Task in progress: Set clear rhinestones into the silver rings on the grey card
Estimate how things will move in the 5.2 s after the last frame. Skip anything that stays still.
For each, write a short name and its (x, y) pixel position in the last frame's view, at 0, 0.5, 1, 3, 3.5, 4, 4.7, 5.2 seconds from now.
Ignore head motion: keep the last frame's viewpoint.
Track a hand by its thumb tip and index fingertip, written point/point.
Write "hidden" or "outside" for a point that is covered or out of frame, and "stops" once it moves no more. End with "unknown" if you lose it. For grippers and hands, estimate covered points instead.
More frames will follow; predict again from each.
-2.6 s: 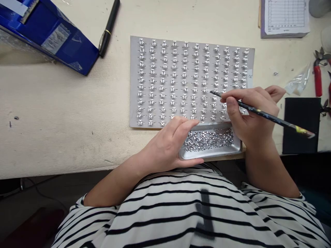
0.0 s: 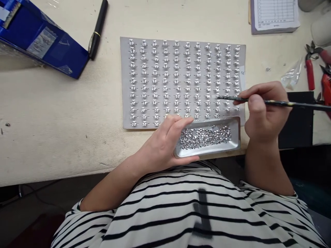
dark patterned rhinestone picker stick: (274, 103) (269, 100) (269, 100) hidden hidden (291, 112) (283, 110) (277, 109)
right hand: (252, 97)/(242, 96) (243, 95)/(235, 97) (243, 94)/(235, 95) unknown

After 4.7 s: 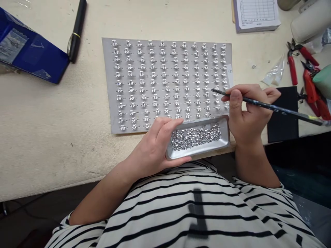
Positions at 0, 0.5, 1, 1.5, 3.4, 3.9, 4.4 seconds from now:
dark patterned rhinestone picker stick: (268, 106) (262, 106) (255, 109) (253, 111) hidden hidden (269, 104)
right hand: (233, 93)/(226, 95) (232, 93)/(225, 95) (231, 96)/(221, 99) (230, 98)/(220, 100) unknown

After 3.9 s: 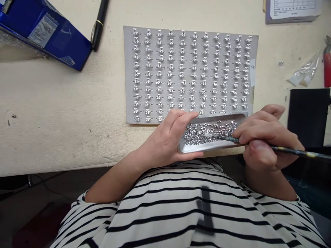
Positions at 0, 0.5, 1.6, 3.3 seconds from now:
small metal tray of rhinestones: (213, 133) (213, 134) (211, 134) (227, 150)
dark patterned rhinestone picker stick: hidden (303, 104) (278, 94) outside
small clear plastic glue cone: (305, 72) (305, 72) (305, 72) outside
left hand: (200, 152)/(203, 115) (201, 152)/(203, 114) (200, 151)/(202, 114) (207, 168)/(215, 128)

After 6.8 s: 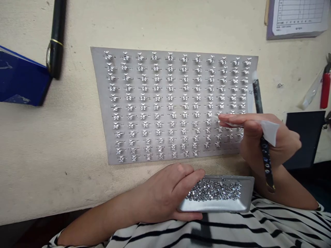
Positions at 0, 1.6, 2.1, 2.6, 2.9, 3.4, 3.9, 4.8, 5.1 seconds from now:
small metal tray of rhinestones: (216, 194) (219, 191) (216, 175) (217, 178) (217, 179) (213, 179) stops
dark patterned rhinestone picker stick: (263, 134) outside outside (264, 207) (259, 202) (301, 187) (291, 170) (275, 166) (271, 163)
small clear plastic glue cone: (266, 130) (309, 87) stops
left hand: (203, 219)/(210, 174) (202, 205)/(204, 171) (202, 195)/(197, 160) (204, 196)/(198, 162) (204, 197)/(200, 165) (201, 195)/(201, 164) (200, 195)/(200, 164) (200, 196)/(201, 165) (199, 196)/(197, 162)
right hand: (240, 123)/(227, 121) outside unknown

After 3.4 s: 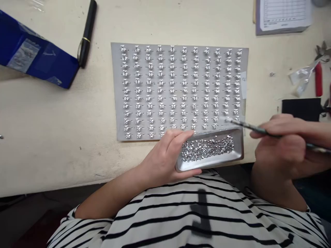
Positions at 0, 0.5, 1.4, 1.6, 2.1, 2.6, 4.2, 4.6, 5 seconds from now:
small metal tray of rhinestones: (209, 149) (210, 152) (208, 152) (208, 152) (207, 152) (207, 152) (215, 156) (213, 162) (217, 154)
dark patterned rhinestone picker stick: (282, 137) (278, 132) (264, 131) (260, 130) (259, 131) (262, 132) hidden (299, 151) (287, 163)
left hand: (199, 169)/(197, 133) (198, 170)/(197, 135) (198, 170)/(197, 135) (197, 170)/(194, 135) (198, 170)/(194, 135) (198, 171)/(194, 135) (200, 178)/(200, 139) (202, 181)/(201, 147) (207, 169)/(202, 140)
right hand: (281, 129)/(272, 121) (237, 119)/(235, 110) (231, 118)/(228, 108) (229, 119)/(224, 110) (229, 119)/(224, 110) (231, 118)/(227, 111) unknown

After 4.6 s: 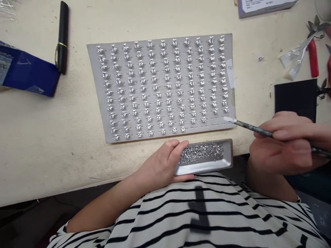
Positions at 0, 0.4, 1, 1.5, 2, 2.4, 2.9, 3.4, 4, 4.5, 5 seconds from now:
small metal tray of rhinestones: (203, 157) (207, 148) stops
dark patterned rhinestone picker stick: (282, 138) (274, 151) (276, 161) (276, 161) (297, 137) (284, 133) (284, 133) (282, 130) (292, 145) (286, 163) (288, 157)
left hand: (193, 177)/(189, 142) (199, 164)/(191, 135) (201, 167)/(194, 135) (200, 165)/(191, 135) stops
right hand: (296, 139)/(270, 134) (257, 144)/(251, 144) (251, 149)/(245, 152) (254, 149)/(246, 151) (274, 118)/(258, 115) (257, 115)/(249, 111) (258, 115)/(249, 110) (258, 112)/(250, 108) (283, 137)/(262, 132) (259, 149)/(246, 150) (271, 145)/(253, 144)

